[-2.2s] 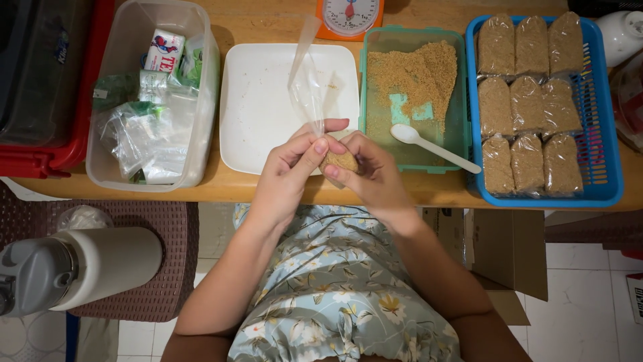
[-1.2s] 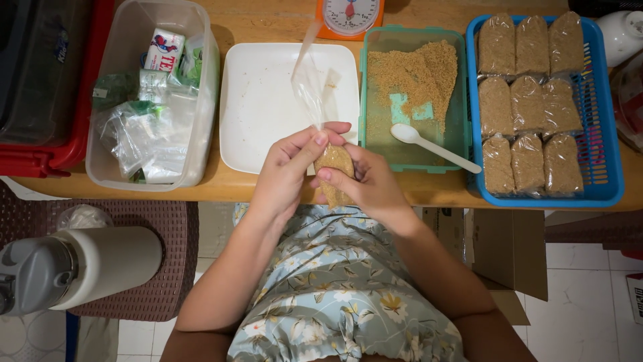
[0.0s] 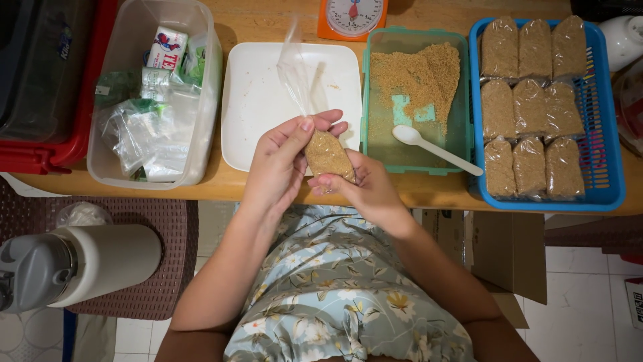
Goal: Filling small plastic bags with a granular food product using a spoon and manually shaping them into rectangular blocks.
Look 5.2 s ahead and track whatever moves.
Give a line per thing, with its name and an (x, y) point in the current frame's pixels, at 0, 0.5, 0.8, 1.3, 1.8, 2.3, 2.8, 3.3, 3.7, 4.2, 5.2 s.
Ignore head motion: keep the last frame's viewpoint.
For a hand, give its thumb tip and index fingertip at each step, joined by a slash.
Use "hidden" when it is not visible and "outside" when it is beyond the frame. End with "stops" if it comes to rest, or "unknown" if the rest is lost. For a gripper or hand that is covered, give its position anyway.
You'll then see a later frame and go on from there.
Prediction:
clear plastic bag of brown granules: (329, 159) (327, 163) (336, 163) (340, 171) (328, 173) (322, 193) (323, 181) (351, 189) (352, 107) (323, 153) (331, 141)
left hand: (313, 120)/(330, 127) (307, 121)/(321, 132) (318, 127)/(334, 139) (316, 136)/(332, 154) (304, 134)/(319, 155) (304, 191)/(306, 201) (311, 174)/(309, 188) (324, 212)/(339, 215) (348, 92)/(354, 83) (310, 149)/(329, 127) (334, 147)/(331, 127)
right hand: (315, 180)/(317, 167) (318, 188)/(321, 142) (328, 162)/(334, 121) (328, 166)/(339, 125) (307, 177)/(321, 125) (291, 204)/(305, 143) (336, 178)/(336, 186) (394, 143)/(390, 149) (309, 144)/(294, 142) (355, 123)/(348, 150) (333, 126)/(333, 119)

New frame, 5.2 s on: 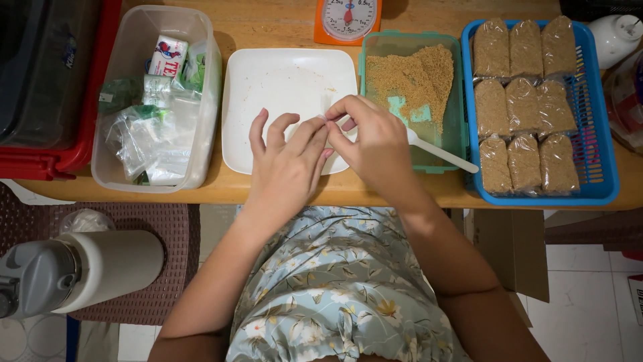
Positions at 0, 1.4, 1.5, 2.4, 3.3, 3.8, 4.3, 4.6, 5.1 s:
clear plastic bag of brown granules: (328, 141) (327, 171) (323, 163) (321, 184) (342, 172) (325, 148) (320, 156) (321, 161) (315, 156)
left hand: (331, 147)/(328, 127) (342, 132)/(338, 86) (334, 122)/(333, 86) (284, 68)/(284, 69) (344, 186)/(334, 177) (324, 150)/(328, 150) (323, 149)/(315, 152) (322, 152)/(323, 144) (305, 134)/(314, 120)
right hand: (330, 126)/(330, 120) (332, 146)/(330, 138) (330, 136)/(317, 139) (307, 158)/(294, 166) (341, 123)/(344, 132) (324, 159)/(332, 145) (316, 183)/(316, 171) (316, 179)/(325, 189) (323, 177)/(324, 179)

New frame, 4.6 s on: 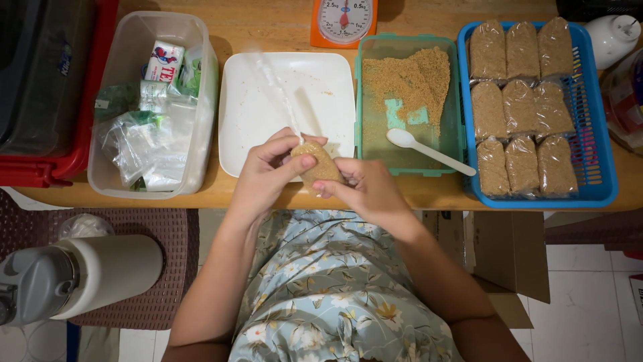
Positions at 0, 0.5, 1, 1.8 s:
left hand: (318, 157)/(319, 148) (301, 139)/(310, 125) (292, 137)/(297, 130) (314, 163)/(315, 153)
right hand: (312, 183)/(322, 193) (320, 181)/(321, 183) (319, 176)/(325, 174) (318, 186)/(308, 174)

